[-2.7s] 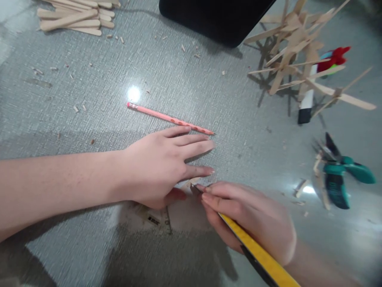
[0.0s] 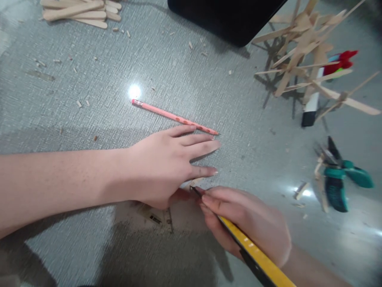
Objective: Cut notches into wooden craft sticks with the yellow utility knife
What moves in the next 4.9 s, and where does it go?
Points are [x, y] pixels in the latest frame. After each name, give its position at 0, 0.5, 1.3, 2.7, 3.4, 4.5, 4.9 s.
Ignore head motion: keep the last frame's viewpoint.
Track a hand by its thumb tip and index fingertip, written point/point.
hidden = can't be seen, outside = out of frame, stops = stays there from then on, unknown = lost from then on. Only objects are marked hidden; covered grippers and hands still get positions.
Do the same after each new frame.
yellow utility knife: [252, 250] [254, 247] [266, 250] [361, 248] [339, 273] [266, 251] [271, 249]
wooden craft stick: [191, 183] [192, 183] [192, 185] [204, 182] [184, 184] stops
left hand: [183, 195]/[216, 173] [184, 195]/[216, 174] [187, 197]/[215, 172] [189, 194]/[201, 194] [185, 202]/[217, 170] stops
right hand: [207, 201]/[203, 214] [211, 204]/[201, 212] [216, 205]/[209, 210] [243, 179]/[241, 174] [221, 195]/[220, 198] [211, 198]/[212, 209] [211, 198]/[206, 199]

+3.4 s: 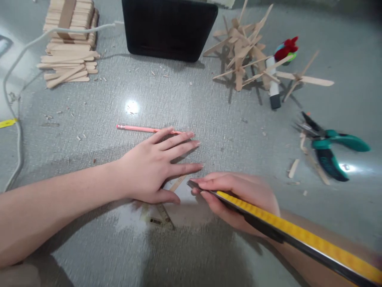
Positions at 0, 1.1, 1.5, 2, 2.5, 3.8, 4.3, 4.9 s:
yellow utility knife: [289, 233] [239, 228] [239, 224] [236, 223] [224, 225] [224, 225] [226, 226] [228, 222]
left hand: [180, 201]/[201, 167] [180, 195]/[203, 167] [183, 195]/[203, 169] stops
right hand: [203, 188]/[198, 190] [196, 193]/[196, 202] [197, 193]/[187, 194] [197, 192]/[187, 193] [192, 193]/[188, 199] [194, 193]/[190, 202] [193, 194]/[185, 197] [196, 193]/[186, 194]

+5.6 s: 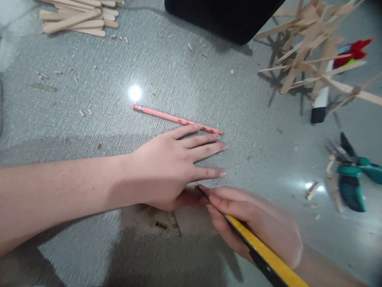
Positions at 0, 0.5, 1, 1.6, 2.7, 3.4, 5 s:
yellow utility knife: [260, 250] [256, 254] [274, 250] [268, 251] [281, 247] [273, 242] [271, 242]
wooden craft stick: [195, 186] [196, 186] [196, 185] [195, 185] [206, 176] [206, 177] [208, 173]
left hand: [197, 198]/[223, 174] [192, 195]/[222, 174] [194, 198]/[224, 174] [193, 197]/[223, 174] [197, 205]/[188, 210] [200, 209]/[194, 202] [204, 168]/[211, 163]
right hand: [213, 203]/[203, 202] [212, 203]/[210, 214] [217, 201]/[211, 201] [218, 200]/[213, 202] [222, 196]/[220, 192] [222, 199]/[217, 190] [219, 191]/[211, 197]

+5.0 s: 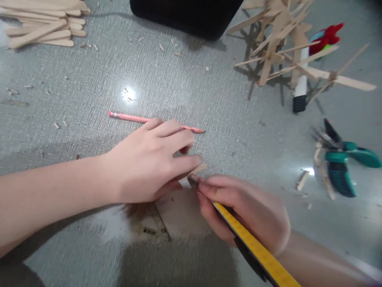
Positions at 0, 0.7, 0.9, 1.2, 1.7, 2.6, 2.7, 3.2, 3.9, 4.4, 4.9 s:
yellow utility knife: [251, 242] [250, 241] [259, 241] [265, 242] [249, 246] [256, 243] [254, 243] [247, 245] [300, 238] [332, 233] [315, 230]
wooden craft stick: [190, 175] [185, 176] [185, 176] [184, 176] [183, 176] [184, 176] [184, 176] [185, 176] [182, 177] [189, 172] [197, 165]
left hand: [185, 171]/[194, 164] [178, 180]/[202, 166] [177, 181]/[202, 167] [177, 180]/[202, 167] [180, 180]/[201, 166] [176, 180]/[201, 167] [176, 180]/[201, 167] [177, 182]/[200, 166] [177, 183]/[200, 165] [176, 192]/[179, 193] [179, 176]/[188, 175]
right hand: [202, 192]/[195, 200] [203, 193]/[200, 202] [206, 190]/[199, 194] [204, 192]/[200, 194] [201, 195]/[203, 211] [202, 193]/[197, 194] [202, 192]/[196, 196] [203, 193]/[208, 213] [218, 190]/[219, 188] [232, 187]/[241, 187] [227, 187]/[229, 186]

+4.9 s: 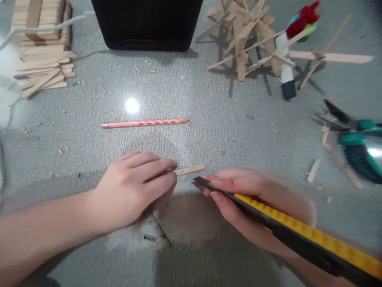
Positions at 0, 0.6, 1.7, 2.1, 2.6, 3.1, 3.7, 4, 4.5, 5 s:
yellow utility knife: [292, 228] [270, 229] [213, 246] [216, 248] [207, 250] [293, 233] [343, 246] [329, 225] [317, 216] [306, 207]
wooden craft stick: [184, 171] [178, 183] [178, 188] [180, 184] [185, 177] [190, 169] [192, 169] [191, 172] [191, 171] [192, 175]
left hand: [168, 184]/[177, 182] [168, 173]/[171, 181] [171, 176]/[167, 186] [170, 179]/[169, 186] [169, 179]/[170, 185] [186, 191]/[183, 165] [196, 195]/[200, 207] [198, 195]/[197, 211] [193, 194]/[192, 213] [194, 198]/[195, 217]
right hand: [214, 190]/[209, 189] [200, 190]/[193, 191] [189, 195]/[177, 205] [188, 203]/[181, 208] [187, 203]/[182, 213] [219, 195]/[224, 185] [215, 192]/[217, 187] [220, 192]/[220, 186] [217, 192]/[223, 187] [215, 191]/[223, 187]

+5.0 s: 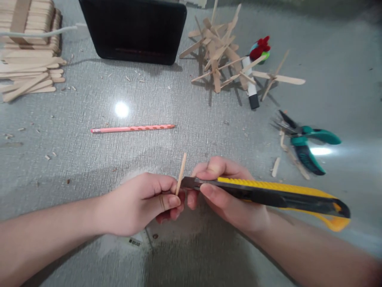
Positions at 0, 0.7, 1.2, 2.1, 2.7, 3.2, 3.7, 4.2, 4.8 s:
yellow utility knife: [266, 195] [235, 176] [245, 171] [267, 199] [271, 194] [259, 216] [236, 212] [228, 209] [225, 209]
wooden craft stick: [181, 175] [192, 177] [185, 173] [184, 174] [181, 175] [171, 181] [164, 179] stops
left hand: [183, 197]/[184, 214] [190, 204]/[182, 219] [175, 194]/[165, 211] [166, 187]/[179, 188] [162, 187]/[170, 194] [150, 174]/[161, 178] [150, 169]/[159, 183] [148, 168]/[157, 183] [150, 169]/[156, 185]
right hand: [200, 189]/[206, 184] [213, 175]/[211, 172] [224, 170]/[221, 164] [216, 194]/[215, 182] [218, 189]/[216, 177] [208, 192]/[208, 185] [182, 188]/[174, 184] [179, 188]/[173, 187] [178, 188]/[174, 189]

